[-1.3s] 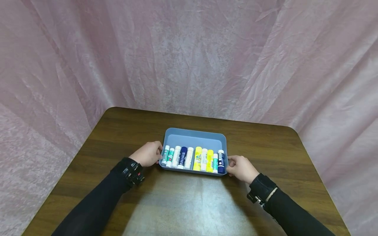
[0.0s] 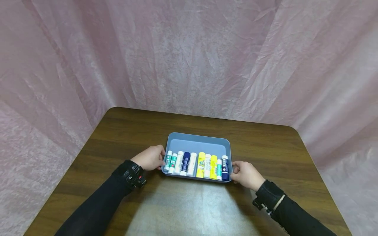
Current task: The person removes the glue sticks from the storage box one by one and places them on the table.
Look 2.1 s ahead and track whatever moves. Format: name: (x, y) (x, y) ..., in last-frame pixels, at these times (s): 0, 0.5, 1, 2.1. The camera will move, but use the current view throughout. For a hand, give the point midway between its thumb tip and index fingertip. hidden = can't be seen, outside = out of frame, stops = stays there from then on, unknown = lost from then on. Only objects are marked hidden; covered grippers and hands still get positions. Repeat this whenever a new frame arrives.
left hand: (163, 160) (163, 160) (163, 161) (167, 141)

